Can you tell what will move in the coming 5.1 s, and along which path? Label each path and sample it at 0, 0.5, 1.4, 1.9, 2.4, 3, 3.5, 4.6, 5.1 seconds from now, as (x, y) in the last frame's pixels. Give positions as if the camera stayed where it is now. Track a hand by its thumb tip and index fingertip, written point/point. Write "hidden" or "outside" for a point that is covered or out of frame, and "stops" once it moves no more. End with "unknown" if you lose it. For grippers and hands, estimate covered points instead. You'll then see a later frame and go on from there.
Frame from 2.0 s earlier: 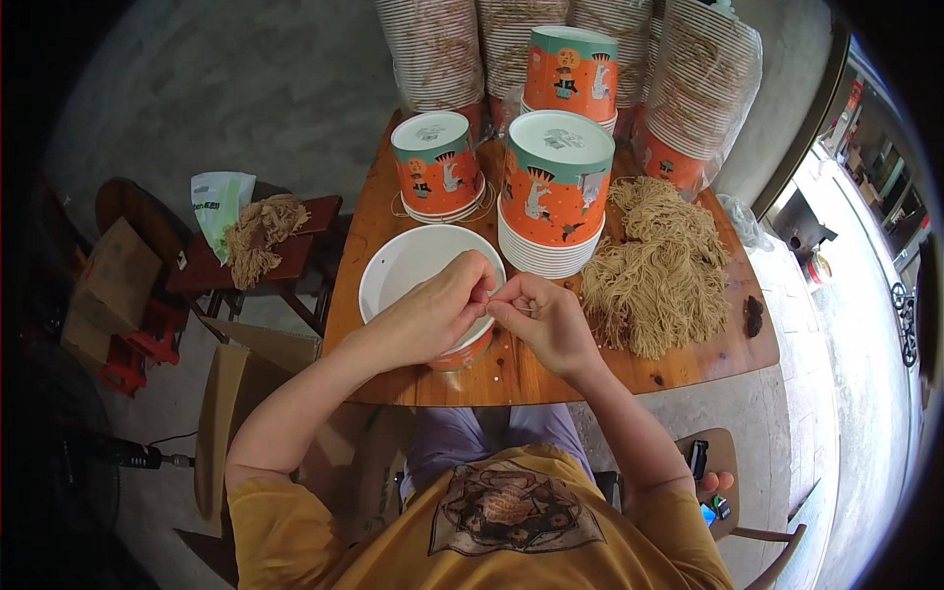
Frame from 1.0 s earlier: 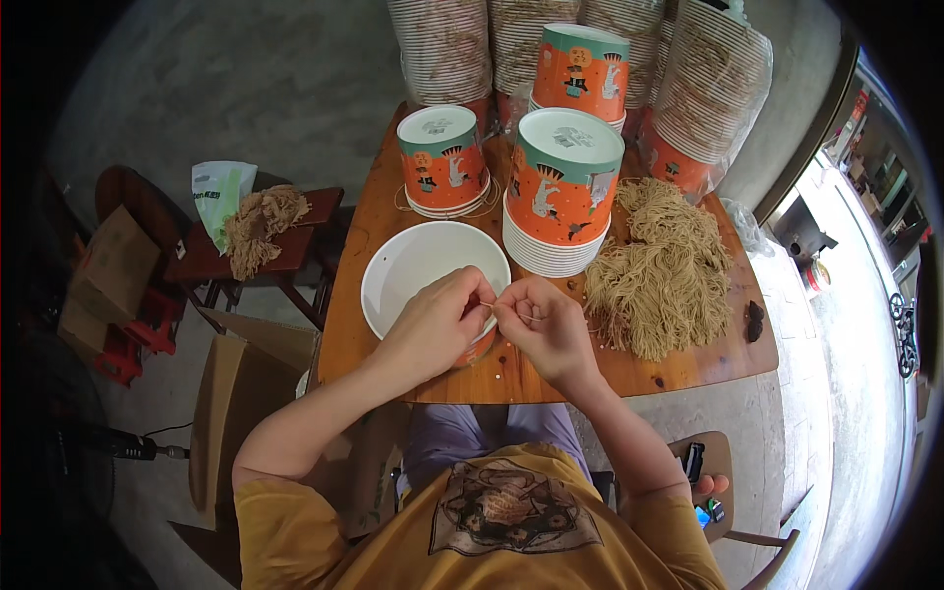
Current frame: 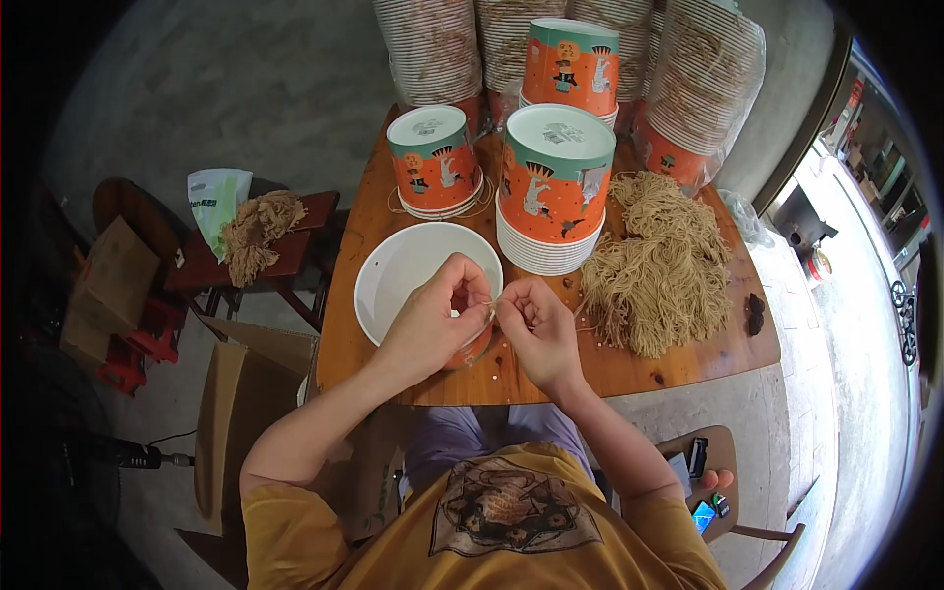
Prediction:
orange and teal paper bucket: (428, 289) (430, 291) (426, 293) (427, 291) (425, 291) (431, 289) (435, 287) (419, 261) (430, 267)
tan twine string: (493, 307) (497, 299) (494, 302) (502, 299) (506, 300) (510, 314) (503, 350) (516, 286) (471, 262)
left hand: (485, 310)/(480, 295) (493, 303)/(484, 287) (479, 301)/(480, 297) (476, 298)/(477, 296) (478, 301)/(473, 301) (510, 335)/(509, 318) (476, 351)/(501, 318) (444, 304)/(447, 284) (464, 304)/(467, 255)
right hand: (498, 309)/(504, 306) (505, 302)/(504, 301) (507, 304)/(507, 300) (522, 298)/(519, 294) (529, 298)/(526, 290) (515, 320)/(515, 304) (534, 347)/(524, 333) (626, 252)/(616, 251) (503, 323)/(503, 316)

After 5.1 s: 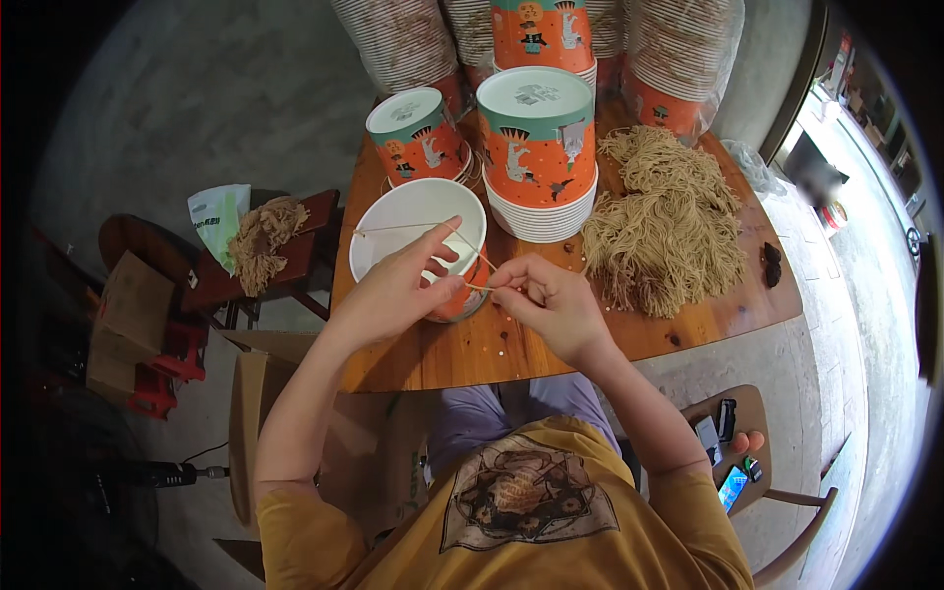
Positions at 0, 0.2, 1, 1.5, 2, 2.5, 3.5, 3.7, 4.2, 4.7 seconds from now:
tan twine string: (460, 237) (481, 239) (429, 244) (429, 243) (459, 241) (469, 238) (467, 220) (468, 220) (477, 252) (477, 261)
left hand: (458, 281)/(458, 231) (461, 280)/(469, 238) (446, 291)/(462, 256) (452, 277)/(466, 258) (451, 251)/(448, 259) (476, 228)/(469, 240) (475, 245)/(484, 246) (476, 253)/(482, 249) (477, 261)/(469, 242) (471, 265)/(469, 254)
right hand: (500, 296)/(500, 288) (507, 287)/(507, 277) (485, 279)/(493, 267) (477, 274)/(489, 263) (488, 282)/(491, 262) (486, 237)/(479, 227) (476, 269)/(488, 266) (482, 274)/(489, 265) (500, 252)/(493, 247) (498, 271)/(496, 258)

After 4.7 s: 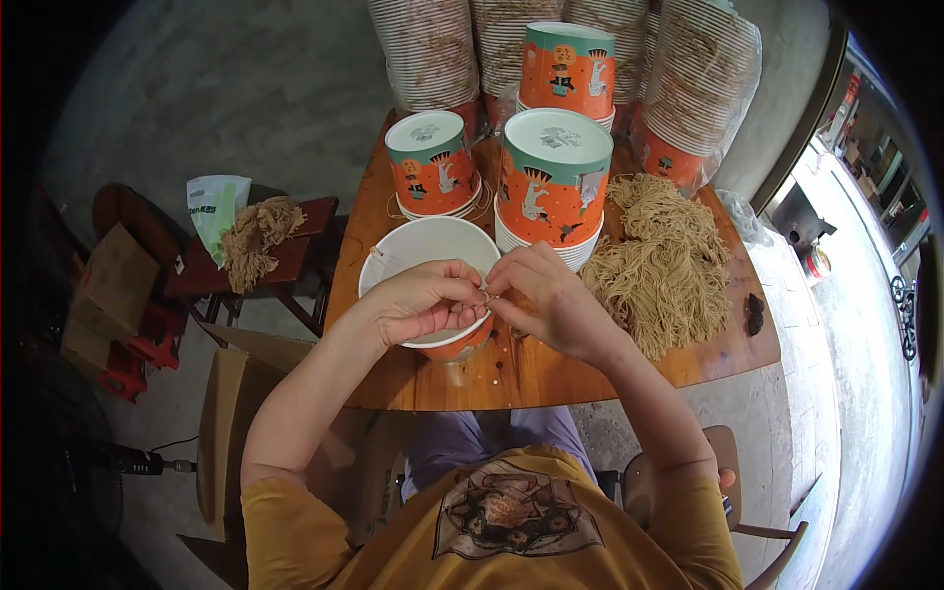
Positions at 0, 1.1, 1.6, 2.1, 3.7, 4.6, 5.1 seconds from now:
left hand: (479, 295)/(477, 284) (476, 307)/(471, 280) (474, 300)/(476, 274) (474, 302)/(470, 288) (478, 285)/(472, 265) (469, 291)/(469, 285) (466, 288)/(460, 287)

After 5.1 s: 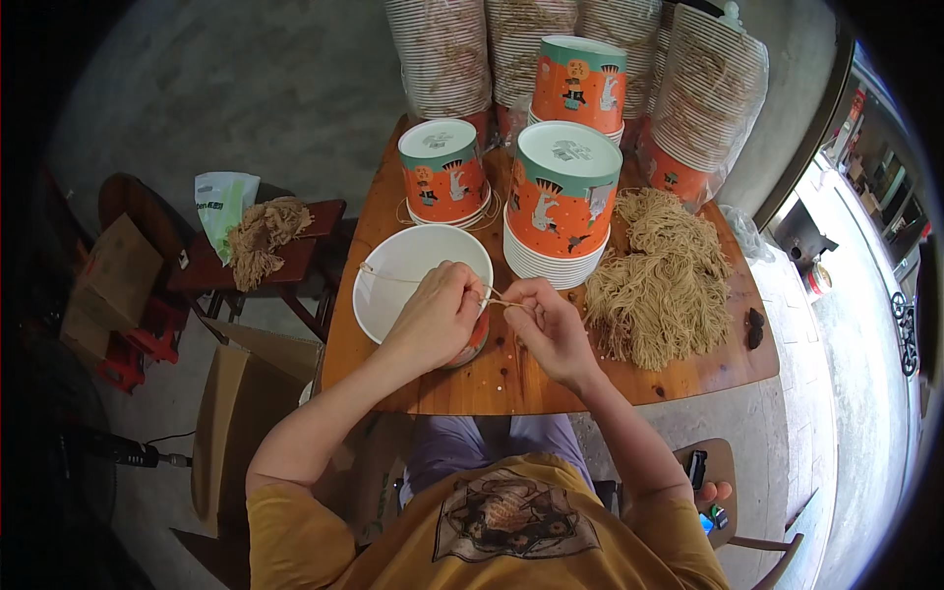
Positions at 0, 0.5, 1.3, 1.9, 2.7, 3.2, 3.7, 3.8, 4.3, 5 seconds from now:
orange and teal paper bucket: (425, 294) (427, 301) (414, 379) (474, 403) (379, 191) (443, 143) (448, 161) stops
tan twine string: (491, 299) (495, 326) (468, 292) (462, 334) (449, 225) (446, 194) hidden hidden hidden hidden
orange and teal paper bucket: (562, 187) (562, 187) (562, 187) (562, 187) (562, 187) (562, 187) (557, 184) (565, 183) (577, 79) (418, 274)
left hand: (474, 294)/(468, 293) (480, 327)/(483, 311) (362, 286)/(367, 301) (459, 420)/(477, 411) (328, 172)/(351, 163) (431, 177)/(388, 130) (435, 228)/(426, 207) (466, 237)/(459, 217) (528, 211)/(511, 173) (437, 327)/(436, 315)
right hand: (508, 315)/(506, 302) (510, 331)/(522, 329) (546, 264)/(535, 263) (461, 256)/(451, 242) (452, 212)/(474, 172) (442, 215)/(459, 191) (543, 175)/(563, 139) (542, 170)/(558, 142) (616, 86)/(629, 53) (653, 283)/(660, 287)

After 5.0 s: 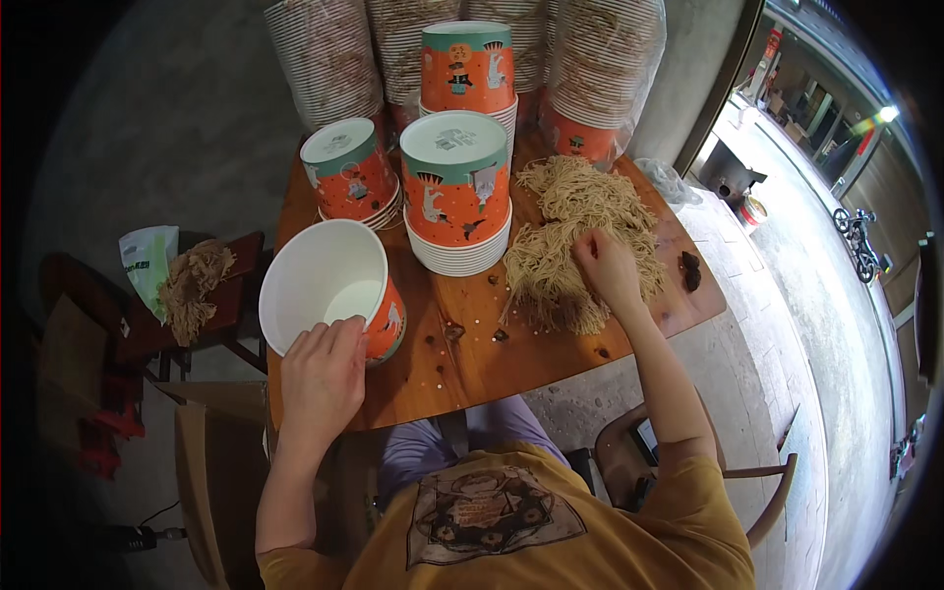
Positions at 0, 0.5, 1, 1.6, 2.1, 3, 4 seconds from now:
orange and teal paper bucket: (333, 292) (343, 295) (354, 301) (345, 298) stops
tan twine string: hidden hidden (565, 236) (544, 286) (519, 340) (495, 337) (485, 325)
left hand: (361, 340)/(356, 328) (398, 357)/(403, 317) (459, 355)/(468, 323) (473, 364)/(477, 365) (442, 390)/(429, 385) (366, 358)/(362, 346) (375, 325)/(381, 331)
right hand: (574, 248)/(583, 251) (572, 246)/(577, 255) (545, 260)/(546, 262) (532, 324)/(542, 326) (440, 385)/(438, 366) (403, 363)/(410, 364) (389, 340)/(396, 339)

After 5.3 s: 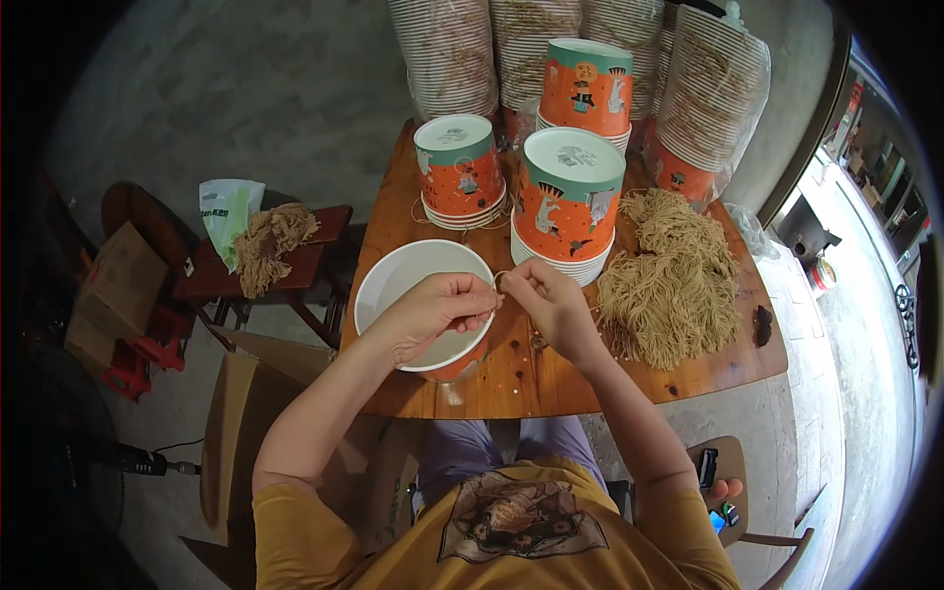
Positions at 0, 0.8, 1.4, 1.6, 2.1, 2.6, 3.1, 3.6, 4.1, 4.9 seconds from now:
orange and teal paper bucket: (426, 308) (428, 315) (430, 313) (439, 313) (446, 288) (438, 300) stops
tan twine string: (500, 280) (499, 299) (500, 301) (504, 302) (501, 305) (499, 308) (496, 310) (502, 309) (494, 305) (510, 310)
left hand: (493, 299)/(496, 307) (488, 298)/(497, 295) (490, 309)/(494, 300) (495, 312)/(492, 299) (521, 304)/(512, 276) (498, 317)/(495, 299) (485, 314)/(482, 308) (493, 319)/(489, 302) (498, 315)/(490, 288) (492, 309)/(491, 309)
right hand: (504, 284)/(509, 289) (501, 302)/(503, 309) (511, 300)/(509, 301) (503, 305)/(502, 300) (539, 287)/(542, 285) (512, 307)/(511, 307) (506, 317)/(512, 310) (510, 316)/(514, 310) (512, 315)/(511, 305) (528, 309)/(527, 310)

